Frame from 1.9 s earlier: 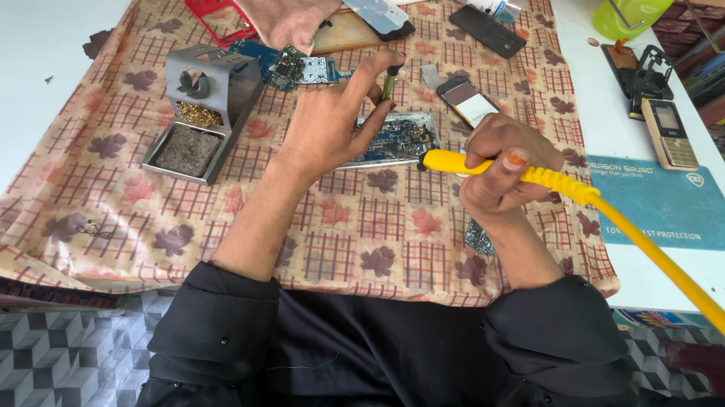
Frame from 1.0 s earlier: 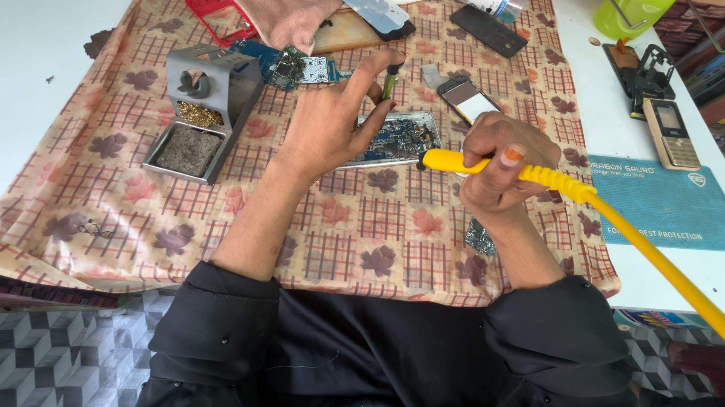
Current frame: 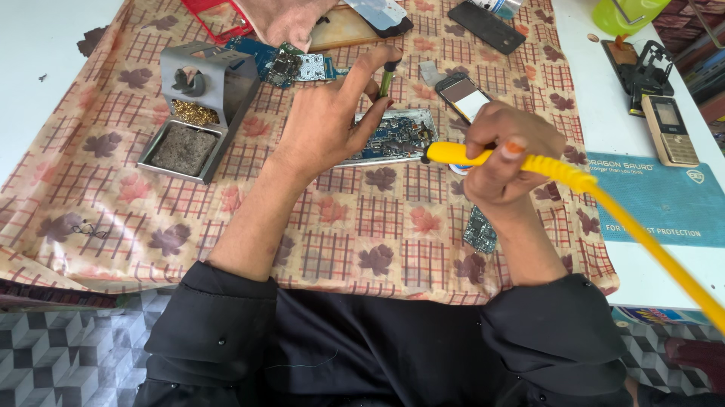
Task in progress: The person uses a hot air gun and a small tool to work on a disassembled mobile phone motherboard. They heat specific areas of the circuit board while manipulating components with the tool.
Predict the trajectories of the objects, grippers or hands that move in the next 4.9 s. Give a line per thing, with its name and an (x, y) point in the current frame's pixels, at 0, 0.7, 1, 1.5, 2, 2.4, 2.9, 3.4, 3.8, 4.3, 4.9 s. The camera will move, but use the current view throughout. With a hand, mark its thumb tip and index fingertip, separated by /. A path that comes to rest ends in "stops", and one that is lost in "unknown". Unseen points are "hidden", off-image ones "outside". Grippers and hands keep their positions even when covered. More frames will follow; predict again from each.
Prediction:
yellow soldering iron: (487, 157) (492, 161) (492, 158) (493, 158) (492, 159) (494, 159) (494, 159) (492, 159) (495, 167) (504, 163) (511, 161)
right hand: (508, 141)/(478, 148) (522, 146)/(485, 155) (520, 139)/(487, 151) (520, 136)/(487, 149) (522, 138)/(486, 150) (520, 138)/(488, 149) (522, 137)/(488, 148) (521, 139)/(487, 151) (527, 153)/(490, 160) (541, 145)/(500, 157) (549, 141)/(508, 157)

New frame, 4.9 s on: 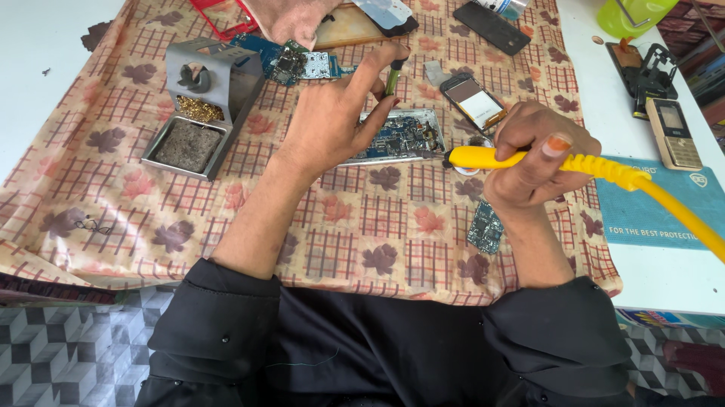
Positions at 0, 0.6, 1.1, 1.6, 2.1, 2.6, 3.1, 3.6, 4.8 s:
right hand: (555, 141)/(513, 156) (553, 139)/(507, 153) (553, 141)/(509, 156) (551, 138)/(508, 154) (552, 134)/(507, 155) (546, 134)/(508, 155) stops

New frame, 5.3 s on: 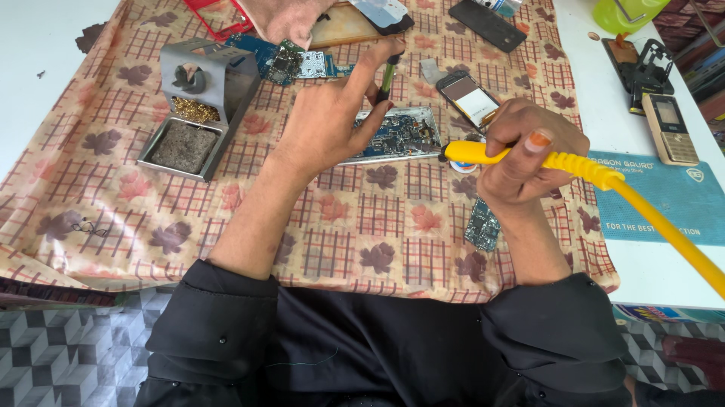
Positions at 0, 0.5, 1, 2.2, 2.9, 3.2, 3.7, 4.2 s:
small green and black screwdriver: (386, 81) (394, 84) (398, 94) (389, 95) stops
left hand: (383, 102)/(387, 39) (394, 104)/(382, 33) (402, 114)/(389, 46) (389, 110)/(387, 53) (389, 109)/(392, 57) (389, 106)/(392, 57) (388, 105)/(389, 50) (386, 104)/(389, 51)

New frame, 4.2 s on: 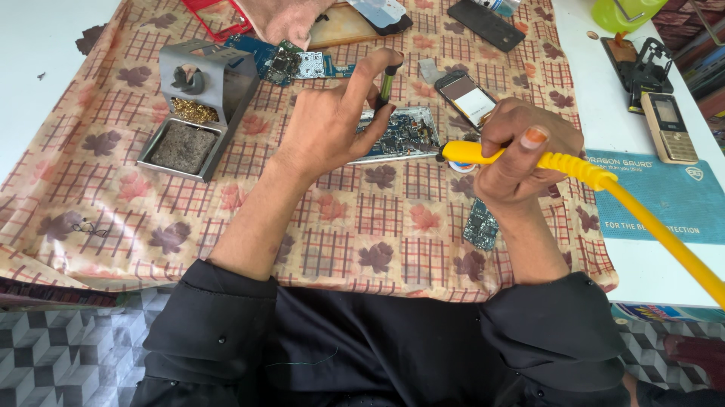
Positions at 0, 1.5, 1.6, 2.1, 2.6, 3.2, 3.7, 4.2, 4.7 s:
yellow soldering iron: (502, 156) (497, 147) (495, 150) (488, 144) (482, 142) (483, 144) (481, 145) (477, 144) (474, 143)
right hand: (530, 128)/(493, 149) (495, 110)/(489, 142) (491, 113)/(485, 140) (479, 123)/(481, 129) (464, 117)/(476, 127) (460, 119)/(474, 128) (459, 120)/(471, 131) (452, 128)/(464, 132) (446, 127)/(460, 134)

